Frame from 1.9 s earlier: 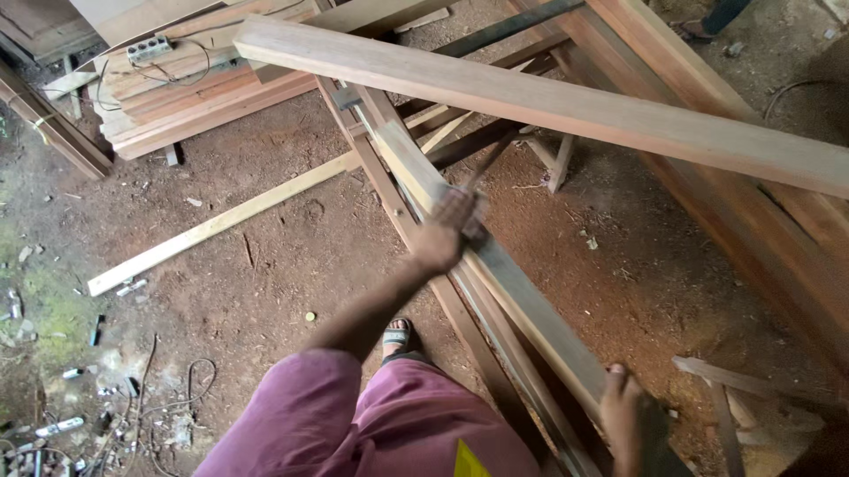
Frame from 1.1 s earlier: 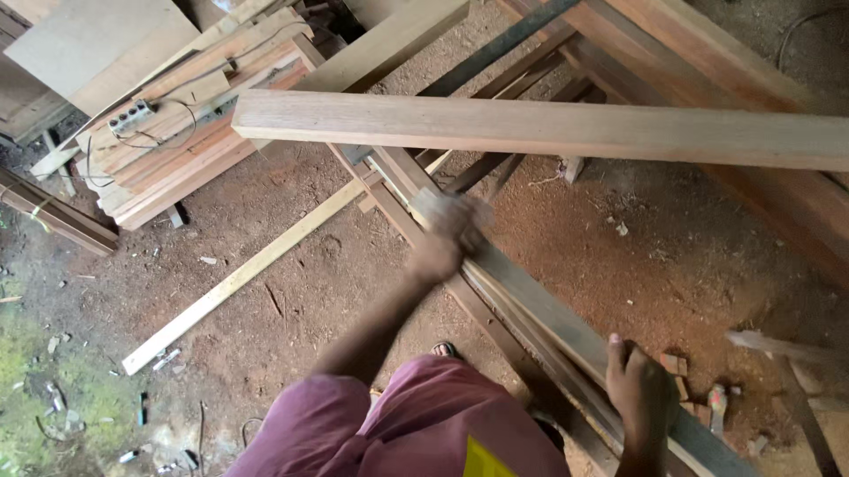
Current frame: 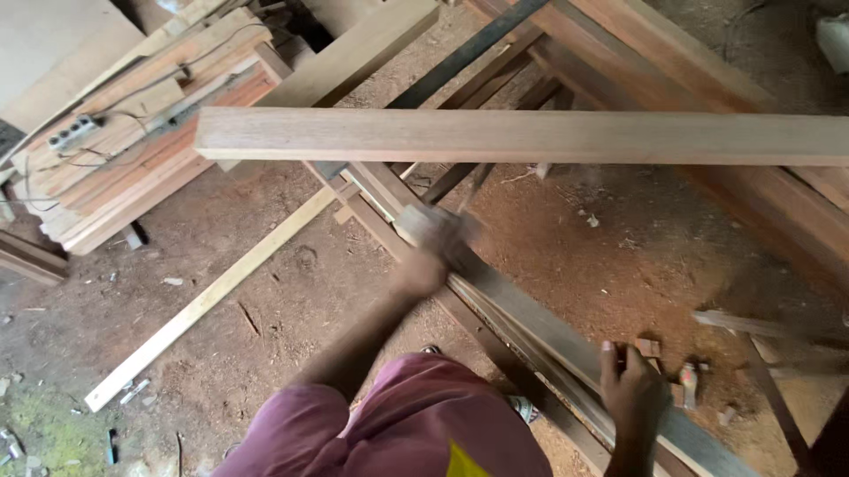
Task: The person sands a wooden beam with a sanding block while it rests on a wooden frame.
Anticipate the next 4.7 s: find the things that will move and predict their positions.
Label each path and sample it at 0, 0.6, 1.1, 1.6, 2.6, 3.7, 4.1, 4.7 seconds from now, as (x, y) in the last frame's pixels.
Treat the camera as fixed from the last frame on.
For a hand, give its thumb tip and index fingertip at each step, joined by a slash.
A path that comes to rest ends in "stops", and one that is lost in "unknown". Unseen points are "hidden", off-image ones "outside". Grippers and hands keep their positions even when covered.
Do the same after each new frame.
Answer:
long pale wooden plank: (564, 342) (567, 341) (563, 344) (648, 386) outside outside outside outside
sanding block: (435, 228) (495, 269) (496, 258) (554, 305) (716, 458) outside outside outside
left hand: (440, 252)/(450, 229) (490, 294)/(500, 260) (491, 280)/(518, 247) (534, 303)/(539, 260) (620, 376)/(618, 353) outside outside outside
right hand: (608, 344)/(618, 352) (606, 339)/(617, 346) (611, 342)/(616, 352) (535, 297)/(549, 280) (692, 437)/(709, 424) outside outside outside

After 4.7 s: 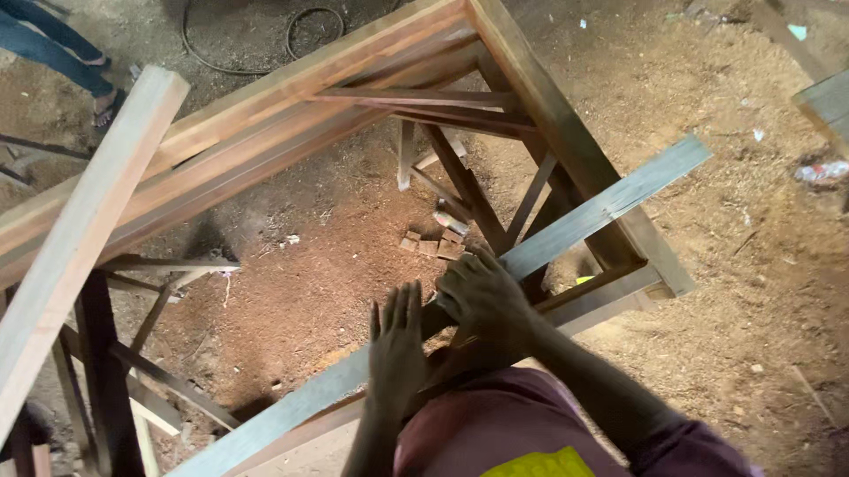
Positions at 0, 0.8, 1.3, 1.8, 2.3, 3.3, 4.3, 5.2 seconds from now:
long pale wooden plank: (435, 315) (528, 266) (531, 258) (526, 261) (528, 260) (531, 255) (479, 282) (471, 302)
sanding block: (467, 281) (650, 172) (697, 150) (694, 153) (677, 161) (666, 168) (530, 251) (540, 233)
left hand: (447, 342)/(410, 287) (520, 292)/(492, 271) (514, 290)/(491, 270) (507, 287)/(488, 269) (527, 284)/(491, 266) (526, 280)/(496, 261) (467, 313)/(438, 284) (397, 353)/(366, 360)
right hand: (457, 297)/(461, 285) (625, 173)/(628, 167) (648, 171)/(662, 176) (647, 177)/(647, 167) (640, 155)/(642, 152) (623, 181)/(628, 180) (511, 262)/(508, 252) (504, 244)/(531, 239)

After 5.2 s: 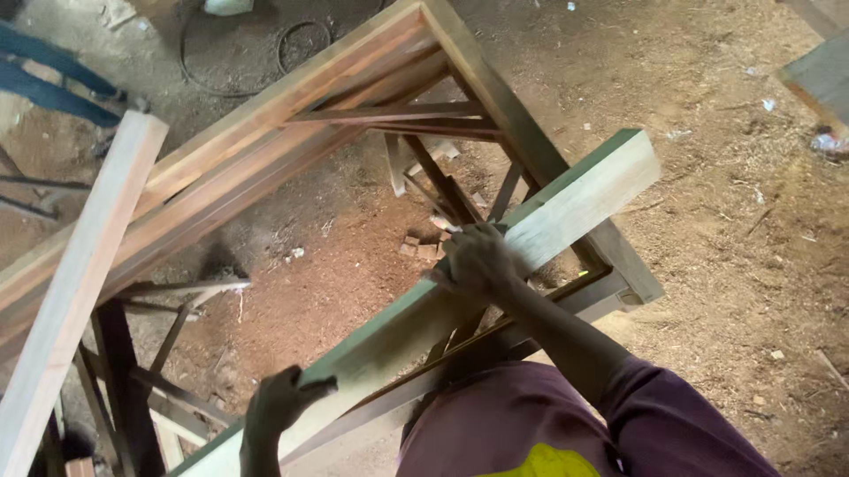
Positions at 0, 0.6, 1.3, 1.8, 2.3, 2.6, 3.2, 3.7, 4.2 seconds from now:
long pale wooden plank: (405, 331) (361, 323) (385, 311) (402, 308) (395, 315) (418, 302) (460, 267) (470, 261) (458, 264)
sanding block: (467, 258) (434, 252) (440, 259) (479, 240) (558, 181) (612, 141) (622, 126) (610, 161) (611, 106)
left hand: (335, 386)/(308, 393) (282, 358)/(266, 374) (377, 335)/(349, 305) (401, 310)/(379, 285) (402, 317)/(370, 291) (496, 252)/(461, 221) (544, 213)/(508, 187) (549, 207)/(512, 184) (543, 199)/(504, 179)
right hand: (427, 273)/(462, 264) (398, 278)/(415, 242) (419, 289)/(425, 251) (454, 252)/(462, 215) (504, 201)/(522, 159) (556, 174)/(564, 132) (599, 148)/(589, 110) (610, 165)/(593, 128) (579, 139)/(573, 99)

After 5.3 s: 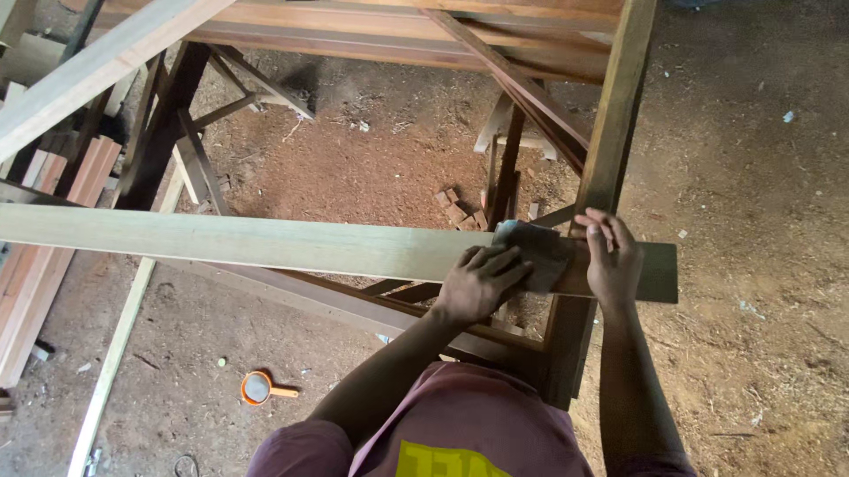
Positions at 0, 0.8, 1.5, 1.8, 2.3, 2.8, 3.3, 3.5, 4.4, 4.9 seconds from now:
long pale wooden plank: (365, 250) (363, 242) (371, 233) (320, 234) (232, 230) (207, 233) (233, 239) (290, 239) (245, 226) (271, 226)
sanding block: (533, 254) (475, 247) (306, 220) (327, 232) (231, 224) (139, 217) (232, 236) (240, 227) (269, 222) (233, 224)
left hand: (524, 280)/(533, 260) (510, 267)/(490, 215) (329, 208)/(310, 184) (350, 236)/(338, 207) (248, 228)/(238, 200) (156, 210)/(156, 197) (246, 253)/(239, 225) (259, 234)/(257, 208) (288, 230)/(277, 196) (248, 223)/(230, 193)
right hand: (593, 220)/(589, 210) (544, 226)/(553, 202) (518, 212)/(533, 191) (450, 218)/(460, 195) (349, 211)/(370, 187) (261, 206)/(268, 196) (322, 214)/(333, 216) (344, 213)/(353, 213) (325, 209)/(337, 201) (277, 224)/(286, 194)

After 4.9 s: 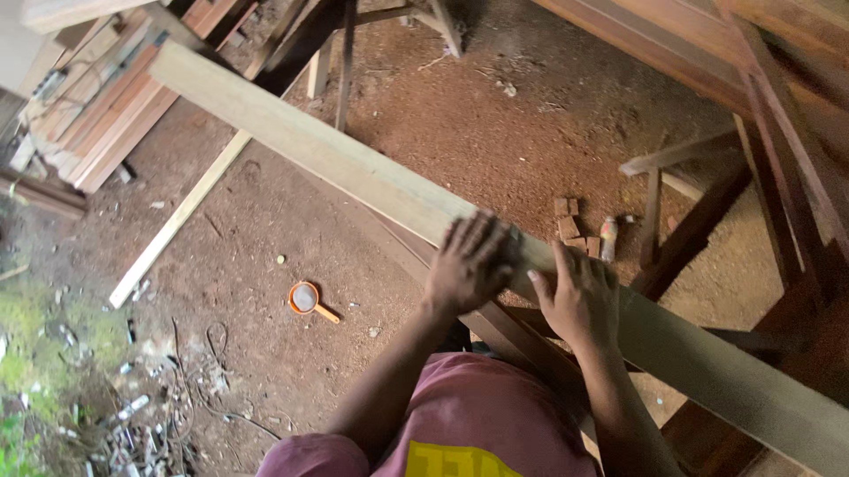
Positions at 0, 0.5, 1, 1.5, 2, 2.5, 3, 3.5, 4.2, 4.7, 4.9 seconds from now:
long pale wooden plank: (524, 265) (508, 258) (465, 231) (461, 233) (440, 223) (433, 221) (476, 250) (485, 255) (512, 272) (463, 237) (506, 267)
sanding block: (488, 248) (461, 228) (491, 257) (501, 259) (477, 250) (463, 241) (427, 224) (429, 221) (467, 243) (495, 259) (457, 233)
left hand: (508, 256)/(500, 209) (498, 245)/(485, 203) (506, 277)/(512, 232) (513, 286)/(527, 246) (501, 264)/(505, 252) (478, 253)/(486, 223) (466, 236)/(465, 196) (454, 224)/(449, 187) (482, 260)/(485, 222) (510, 273)/(526, 265) (478, 265)/(489, 215)
right hand: (536, 270)/(560, 237) (537, 272)/(557, 240) (527, 274)/(552, 238) (526, 275)/(546, 238) (519, 273)/(540, 237) (521, 273)/(542, 239) (521, 280)/(544, 242) (522, 279)/(545, 243) (532, 282)/(555, 245) stops

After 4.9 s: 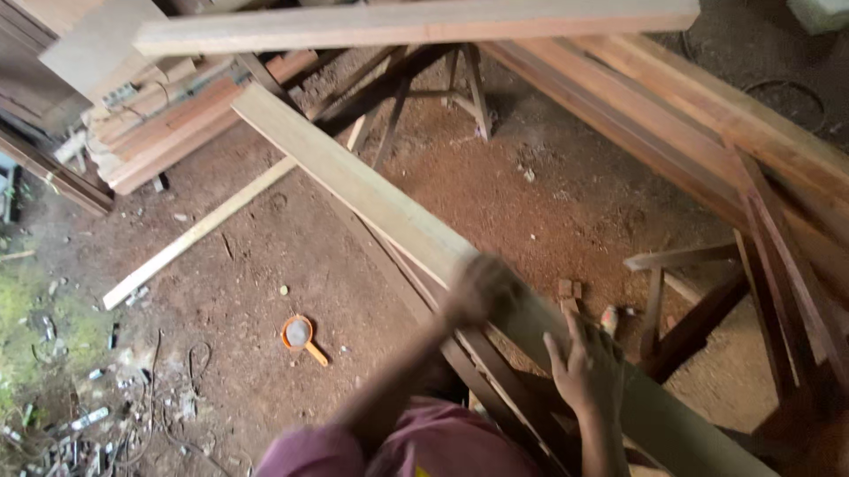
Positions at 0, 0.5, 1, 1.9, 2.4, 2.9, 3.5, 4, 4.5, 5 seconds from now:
long pale wooden plank: (531, 322) (501, 302) (461, 269) (389, 214) (388, 206) (357, 184) (300, 140) (288, 131) (263, 110) (253, 101)
sanding block: (491, 284) (469, 266) (409, 214) (348, 171) (343, 160) (297, 124) (241, 84) (241, 88) (200, 48) (185, 38)
left hand: (506, 315)/(522, 273) (474, 277)/(499, 255) (427, 232)/(442, 210) (355, 181)/(367, 157) (349, 162)/(366, 148) (302, 124)/(318, 105) (250, 92)/(260, 73) (227, 73)/(237, 54) (219, 55)/(220, 34) (202, 43)/(199, 21)
right hand: (554, 336)/(570, 309) (554, 327)/(565, 308) (544, 295)/(561, 293) (421, 200)/(433, 210) (414, 198)/(430, 207) (374, 170)/(386, 179) (281, 113)/(291, 108) (270, 104)/(291, 107) (244, 89)/(267, 88) (232, 83)/(248, 71)

